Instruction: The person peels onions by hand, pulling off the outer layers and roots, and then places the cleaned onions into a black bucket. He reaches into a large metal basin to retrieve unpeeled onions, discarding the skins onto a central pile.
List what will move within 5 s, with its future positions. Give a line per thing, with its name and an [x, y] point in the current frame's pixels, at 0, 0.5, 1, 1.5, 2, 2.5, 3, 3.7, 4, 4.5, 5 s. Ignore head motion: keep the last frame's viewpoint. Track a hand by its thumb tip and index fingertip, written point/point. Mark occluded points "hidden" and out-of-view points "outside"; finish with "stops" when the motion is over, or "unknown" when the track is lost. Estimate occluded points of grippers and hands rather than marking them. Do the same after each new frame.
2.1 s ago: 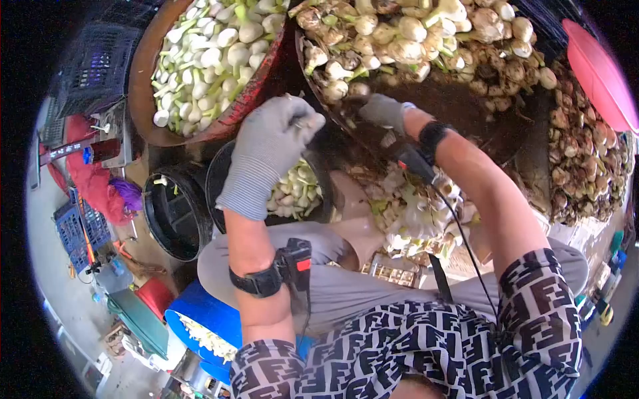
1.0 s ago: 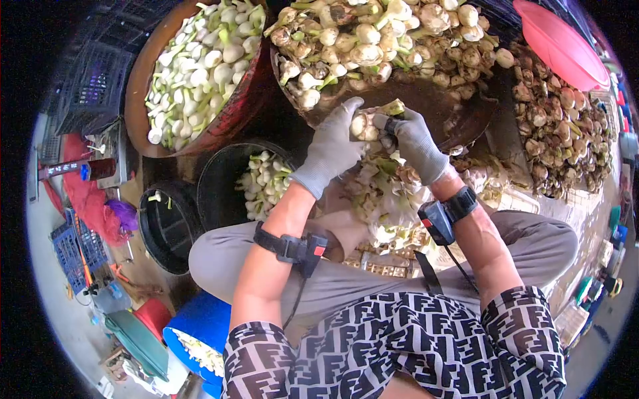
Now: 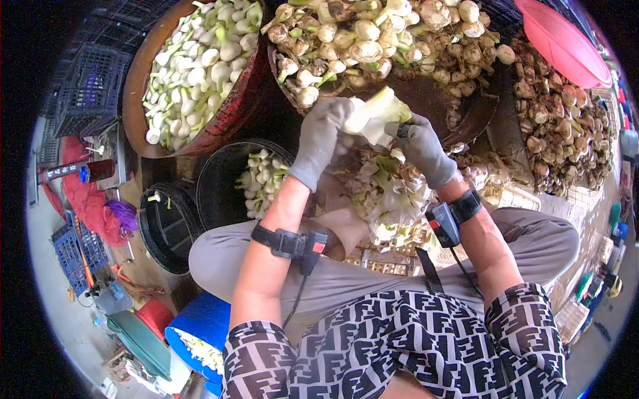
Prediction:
pale onion bulb with green stem: [359, 117] [351, 115] [341, 110] [351, 129] [339, 129] [347, 132] [350, 138] [340, 129] [360, 136] [365, 127] [226, 47]
left hand: [349, 107]/[350, 109] [361, 113]/[358, 114] [312, 92]/[347, 96] [335, 101]/[357, 108] [318, 99]/[352, 102] [341, 103]/[353, 104] [348, 110]/[354, 116] [320, 100]/[336, 99] [353, 111]/[349, 116] [356, 104]/[350, 105] [203, 80]/[249, 60]
right hand: [389, 128]/[381, 117] [388, 136]/[380, 129] [411, 170]/[406, 166] [365, 125]/[372, 121] [383, 141]/[387, 141] [362, 136]/[357, 114] [366, 146]/[358, 131] [385, 196]/[381, 187] [406, 215]/[402, 211] [373, 153]/[379, 143] [393, 112]/[393, 102]

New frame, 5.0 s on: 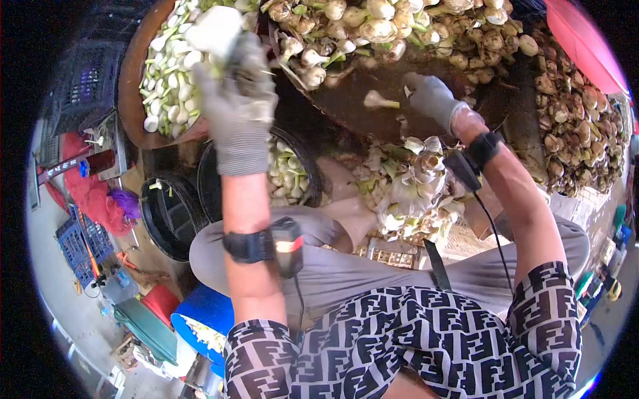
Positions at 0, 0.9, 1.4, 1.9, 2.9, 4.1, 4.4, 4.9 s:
pale onion bulb with green stem: [375, 100] [372, 103] [378, 108] [368, 96] [344, 84] hidden hidden hidden
small onion bulb with green stem: hidden hidden hidden hidden hidden [354, 99] [373, 96] [387, 100]
left hand: [191, 70]/[243, 43] [373, 123]/[366, 83] [374, 124]/[375, 90] [359, 86]/[370, 92] [315, 77]/[330, 71] [256, 41]/[280, 35] [374, 101]/[358, 59] [395, 118]/[384, 82]
right hand: [407, 98]/[407, 87] [399, 104]/[391, 93] [396, 105]/[388, 103] [394, 111]/[390, 96] [444, 183]/[434, 174] [370, 97]/[366, 93] [388, 92]/[387, 95] [400, 89]/[395, 94]

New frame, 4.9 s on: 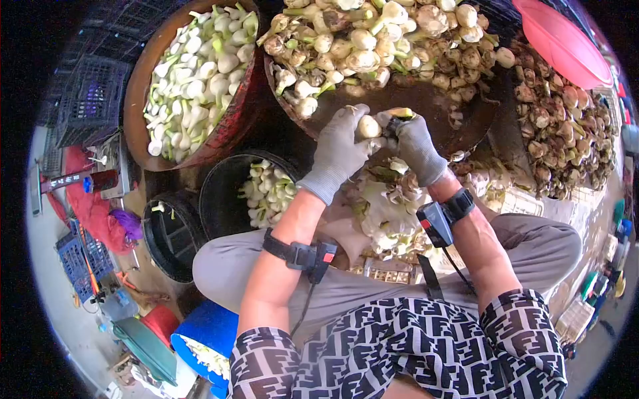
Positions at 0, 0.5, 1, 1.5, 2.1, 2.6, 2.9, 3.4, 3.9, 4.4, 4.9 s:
small onion bulb with green stem: [369, 126] [363, 129] [363, 123] [348, 129] [351, 121] [357, 149] hidden hidden hidden hidden hidden
pale onion bulb with green stem: hidden hidden hidden hidden hidden hidden hidden hidden hidden [390, 121] [380, 140]
left hand: [378, 141]/[366, 109] [372, 129]/[368, 123] [348, 110]/[359, 116] [359, 122]/[355, 122] [327, 110]/[337, 99] [345, 129]/[354, 129] [285, 165]/[270, 156] [356, 132]/[347, 119] [361, 135]/[351, 121] [373, 130]/[359, 122] [384, 155]/[371, 123]
right hand: [381, 115]/[377, 119] [383, 131]/[378, 126] [388, 131]/[382, 123] [392, 142]/[382, 136] [431, 215]/[435, 212] [370, 177]/[368, 178] [414, 206]/[400, 199] [373, 77]/[390, 70] [378, 77]/[372, 78] [394, 117]/[388, 116] [391, 131]/[389, 134]

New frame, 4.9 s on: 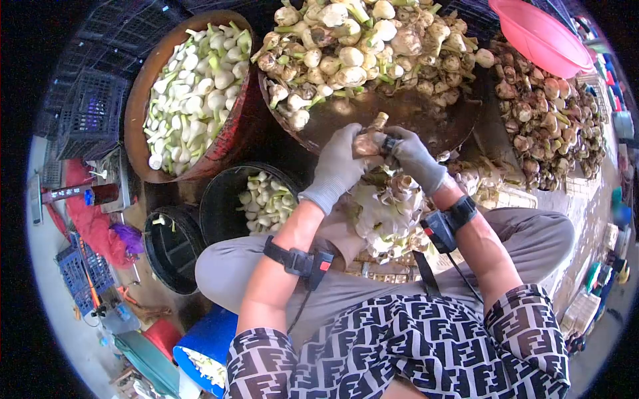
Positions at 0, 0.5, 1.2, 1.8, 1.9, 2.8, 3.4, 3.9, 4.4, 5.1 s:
pale onion bulb with green stem: [366, 144] [368, 148] [355, 140] [353, 145] [351, 150] [233, 70] hidden hidden hidden hidden
pale onion bulb with green stem: hidden hidden hidden hidden hidden hidden hidden [364, 134] [361, 139] [349, 136]
left hand: [371, 157]/[357, 128] [374, 164]/[367, 125] [339, 127]/[347, 129] [350, 129]/[349, 132] [350, 135]/[348, 139] [219, 104]/[247, 83] [290, 88]/[305, 87] [367, 155]/[354, 116] [366, 141]/[361, 126] [334, 118]/[352, 128]
right hand: [376, 134]/[375, 138] [380, 147]/[378, 149] [377, 154]/[373, 145] [370, 176]/[362, 165] [377, 178]/[368, 167] [424, 161]/[412, 151] [374, 130]/[375, 130] [384, 124]/[375, 130] [381, 141]/[378, 144] [371, 142]/[369, 132]

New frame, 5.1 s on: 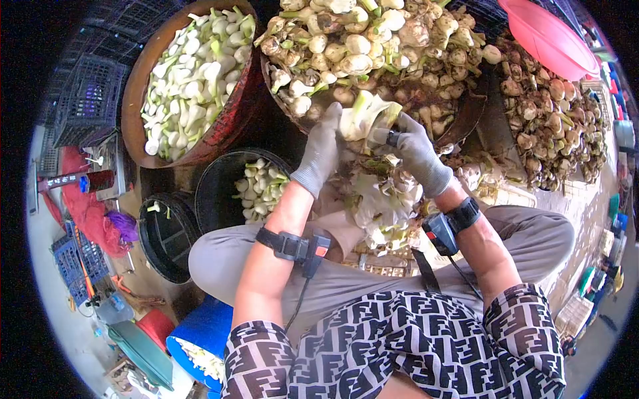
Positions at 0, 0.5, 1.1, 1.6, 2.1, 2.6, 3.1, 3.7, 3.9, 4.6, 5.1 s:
pale onion bulb with green stem: [353, 122] [366, 123] [359, 123] [361, 127] [374, 135] hidden hidden hidden hidden hidden hidden
left hand: [339, 102]/[356, 114] [369, 127]/[363, 107] [361, 119]/[363, 119] [345, 111]/[348, 115] [366, 124]/[367, 117] [244, 80]/[266, 70] [305, 76]/[318, 76] [361, 134]/[355, 106] [361, 142]/[366, 113] [352, 121]/[364, 127] [352, 118]/[342, 117]
right hand: [377, 129]/[375, 119] [385, 122]/[382, 122] [377, 127]/[376, 120] [390, 133]/[381, 129] [426, 133]/[423, 128] [425, 127]/[421, 119] [369, 116]/[367, 116] [375, 105]/[372, 107] [373, 118]/[373, 125] [381, 141]/[376, 130] [377, 149]/[373, 138]

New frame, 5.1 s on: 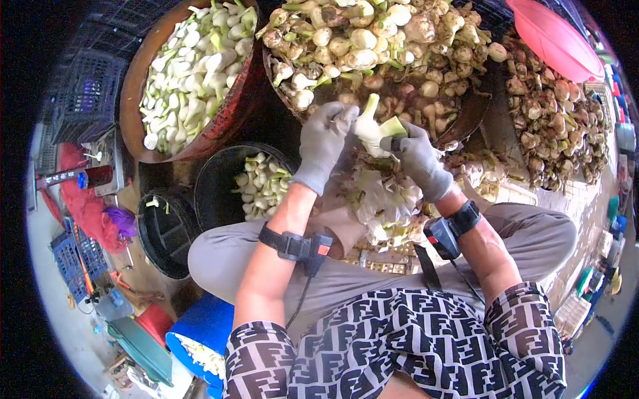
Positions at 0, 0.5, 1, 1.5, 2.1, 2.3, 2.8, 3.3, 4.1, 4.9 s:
small onion bulb with green stem: [365, 127] [340, 117] hidden hidden hidden hidden hidden hidden hidden hidden
onion bulb with thick green stem: hidden hidden hidden hidden [362, 117] [367, 123] [364, 128] [357, 125] [364, 141] [289, 79]
left hand: [357, 113]/[346, 111] [314, 100]/[334, 100] [297, 150]/[281, 145] [338, 120]/[326, 114] [373, 135]/[354, 103] [373, 142]/[359, 107] [355, 118]/[368, 117] [349, 111]/[353, 113] [367, 133]/[355, 126] [257, 87]/[275, 80]
right hand: [382, 145]/[378, 133] [416, 144]/[416, 139] [415, 124]/[406, 119] [375, 117]/[374, 113] [386, 108]/[378, 106] [382, 114]/[377, 118] [387, 122]/[382, 125] [384, 130]/[378, 123] [395, 147]/[386, 139] [424, 162]/[416, 153]

